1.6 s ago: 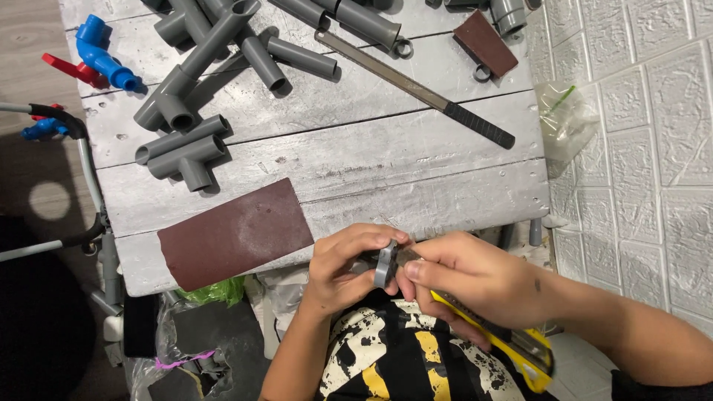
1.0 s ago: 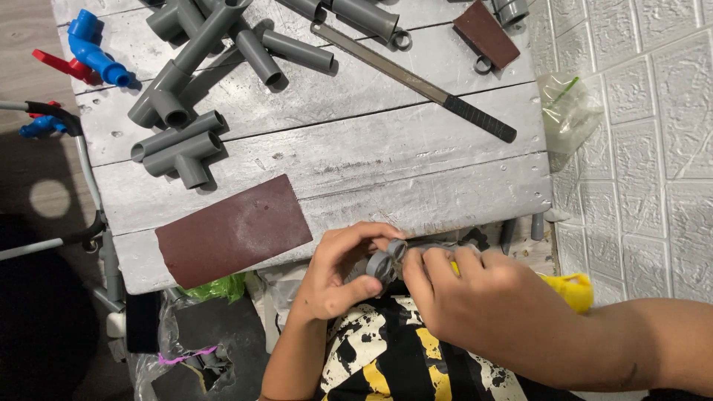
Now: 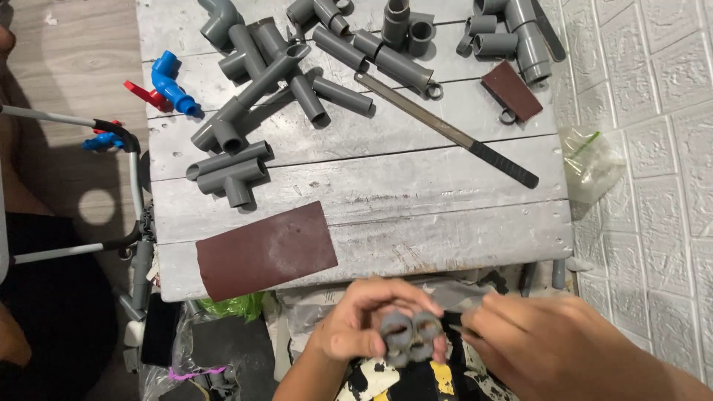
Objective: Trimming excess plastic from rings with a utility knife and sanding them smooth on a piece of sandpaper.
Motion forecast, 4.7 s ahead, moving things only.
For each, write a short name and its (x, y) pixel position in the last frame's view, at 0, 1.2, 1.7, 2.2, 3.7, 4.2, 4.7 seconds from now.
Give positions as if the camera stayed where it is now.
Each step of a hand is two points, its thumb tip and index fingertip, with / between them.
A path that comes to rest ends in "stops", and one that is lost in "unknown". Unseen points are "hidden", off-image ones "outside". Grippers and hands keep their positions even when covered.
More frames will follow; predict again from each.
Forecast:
gray plastic ring cluster: (410, 336) (411, 293) (418, 307) (395, 293) (405, 282) (401, 278) (406, 336)
yellow utility knife: (474, 324) hidden (522, 366) (482, 323) (471, 217) stops
left hand: (391, 348)/(435, 309) (420, 331)/(417, 270) (414, 316)/(421, 305) (398, 324)/(382, 267) (413, 299)/(411, 257) (404, 292)/(405, 251) (414, 358)/(388, 327)
right hand: (475, 342)/(478, 331) (433, 313)/(439, 315) (440, 316)/(463, 348) (454, 333)/(447, 314) (433, 212)/(420, 182) (425, 288)/(418, 273) (430, 368)/(431, 343)

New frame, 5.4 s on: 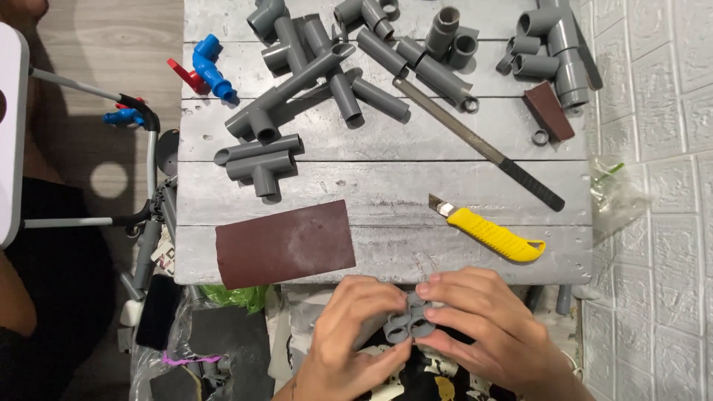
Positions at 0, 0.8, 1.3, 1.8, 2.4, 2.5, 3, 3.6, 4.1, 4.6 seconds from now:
gray plastic ring cluster: (409, 317) (393, 240) (398, 243) (405, 237) (409, 252) (389, 249) (388, 234) (425, 257) (420, 273) (409, 274)
large maroon sandpaper sheet: (285, 244) (370, 233) (374, 233) (375, 236) (374, 237) (374, 238) (376, 238) (376, 230) stops
left hand: (411, 340)/(400, 302) (366, 256)/(354, 223) (362, 250)/(354, 215) (362, 251)/(356, 216) (361, 253)/(358, 218) (360, 252)/(359, 217) (362, 253)/(358, 217) (387, 284)/(386, 250) (420, 291)/(412, 268) (407, 286)/(406, 276)
right hand: (417, 340)/(427, 314) (398, 263)/(386, 232) (415, 255)/(391, 245) (415, 245)/(391, 236) (421, 267)/(393, 255) (405, 266)/(376, 254) (400, 249)/(380, 240) (455, 270)/(444, 218) (436, 292)/(433, 256) (423, 293)/(421, 255)

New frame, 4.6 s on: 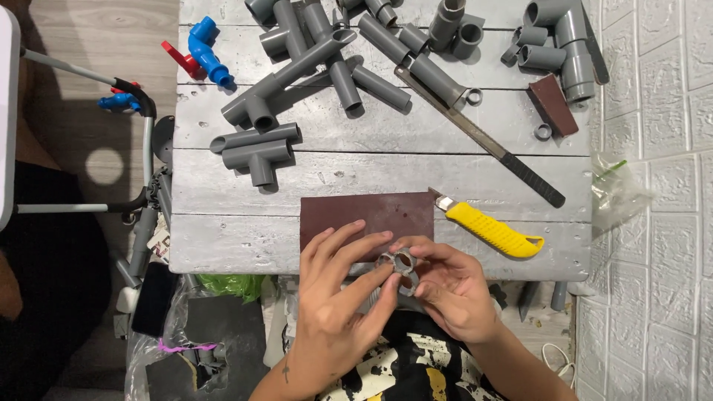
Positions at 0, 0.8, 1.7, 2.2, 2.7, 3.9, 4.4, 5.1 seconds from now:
gray plastic ring cluster: (399, 272) (404, 252) (418, 260) (419, 267) (421, 271) (423, 279) (417, 278) (414, 283)
left hand: (396, 284)/(396, 275) (404, 287)/(402, 283) (404, 292)/(406, 282) (404, 283)/(404, 272) (405, 299)/(406, 286) (407, 311)/(397, 258) (430, 312)/(419, 268) (420, 312)/(404, 269)
right hand: (413, 292)/(412, 254) (411, 278)/(421, 247) (410, 287)/(435, 262) (404, 296)/(426, 271) (418, 301)/(444, 264) (445, 301)/(447, 260) (437, 295)/(442, 256) (425, 301)/(428, 284)

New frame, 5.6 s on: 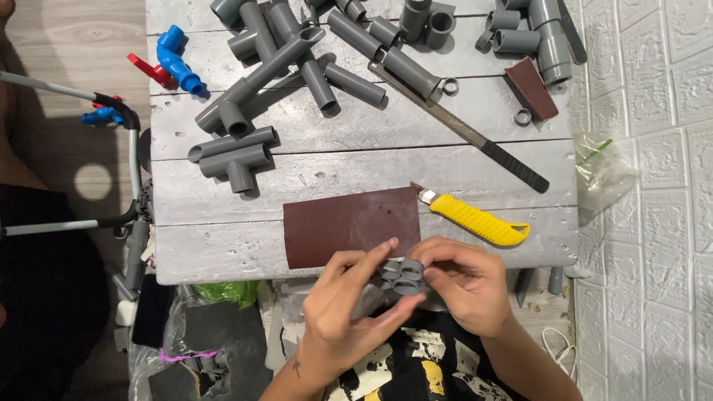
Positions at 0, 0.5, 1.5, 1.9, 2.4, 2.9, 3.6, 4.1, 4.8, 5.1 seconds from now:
gray plastic ring cluster: (402, 276) (405, 284) (435, 301) (425, 296) (406, 282) (377, 285) (380, 281) (370, 258) (402, 267) (399, 252)
small folded maroon sandpaper: (531, 90) (531, 90) (531, 90) (531, 90) (531, 90) (531, 90) (531, 90) (531, 90) (511, 87) (496, 118)
left hand: (414, 298)/(386, 243) (420, 303)/(393, 245) (450, 321)/(420, 269) (442, 318)/(415, 262) (397, 298)/(408, 253) (360, 256)/(402, 274) (362, 252)/(402, 265) (344, 240)/(392, 229) (414, 292)/(410, 230) (414, 282)/(397, 222)
right hand: (423, 277)/(421, 270) (423, 273)/(418, 273) (441, 315)/(444, 293) (427, 303)/(424, 285) (412, 292)/(416, 280) (399, 277)/(397, 274) (395, 294)/(399, 291) (473, 176)/(475, 172) (507, 105)/(509, 92) (499, 146)/(510, 145)

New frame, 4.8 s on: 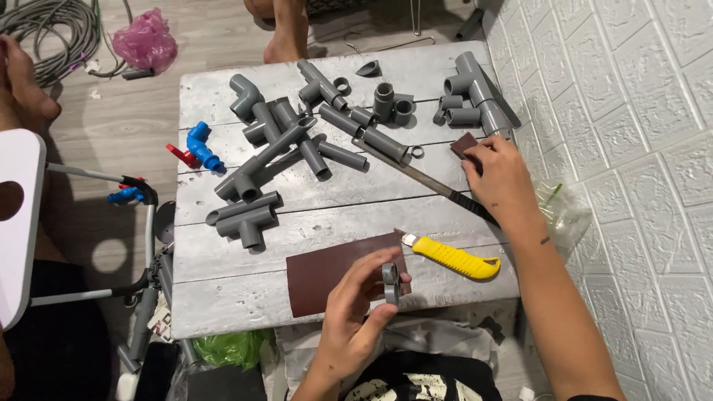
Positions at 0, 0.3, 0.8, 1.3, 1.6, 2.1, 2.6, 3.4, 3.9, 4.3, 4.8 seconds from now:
small folded maroon sandpaper: (468, 149) (452, 170) (406, 257) (412, 265) (408, 279) (408, 283) (428, 244) (432, 251) (399, 272) (398, 274) (426, 257)
left hand: (401, 304)/(395, 256) (404, 301)/(385, 251) (393, 300)/(401, 265) (386, 302)/(396, 267) (388, 298)/(402, 265) (395, 299)/(410, 278) (396, 299)/(397, 265) (402, 308)/(399, 292) (396, 307)/(395, 277) (391, 300)/(389, 273) (393, 310)/(389, 284)
right hand: (468, 163)/(468, 153) (460, 191)/(466, 189) (412, 283)/(393, 264) (419, 283)/(402, 274) (404, 303)/(390, 288) (402, 308)/(390, 289) (435, 273)/(418, 253) (451, 292)/(436, 261) (419, 301)/(399, 276) (419, 308)/(400, 278) (454, 290)/(429, 262)

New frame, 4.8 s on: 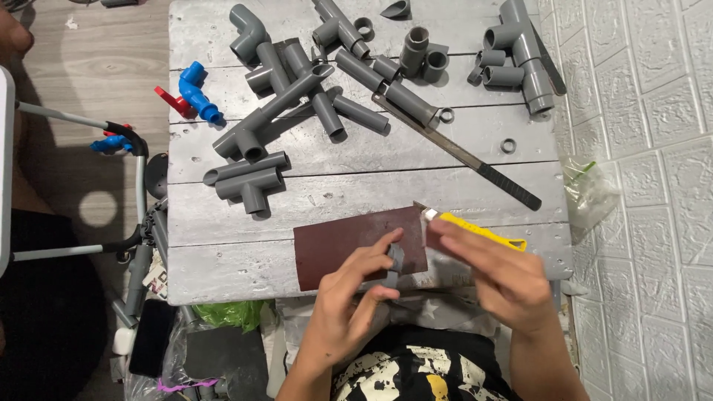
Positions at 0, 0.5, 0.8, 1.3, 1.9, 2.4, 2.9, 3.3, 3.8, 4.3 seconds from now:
gray plastic ring cluster: (393, 265) (406, 289) (385, 276) (392, 273) (405, 292) (411, 248) (405, 239) (420, 228) (424, 231) (432, 234)
small folded maroon sandpaper: (440, 237) (395, 257) (400, 259) (415, 242) (386, 261) (358, 245) (392, 237) (383, 248) (378, 235) (405, 240)
left hand: (401, 294)/(398, 265) (413, 300)/(410, 290) (394, 292)/(394, 265) (407, 296)/(401, 282) (365, 291)/(371, 225) (352, 272)/(353, 254) (384, 268)/(381, 235) (369, 264)/(370, 234) (366, 254)/(359, 228) (416, 274)/(411, 243)
right hand: (466, 273)/(445, 244) (404, 302)/(397, 263) (416, 307)/(404, 268) (428, 290)/(417, 272) (421, 283)/(408, 280) (423, 257)/(415, 242) (403, 257)/(404, 240) (409, 238)/(400, 227) (411, 246)/(423, 226) (420, 248)/(436, 231)

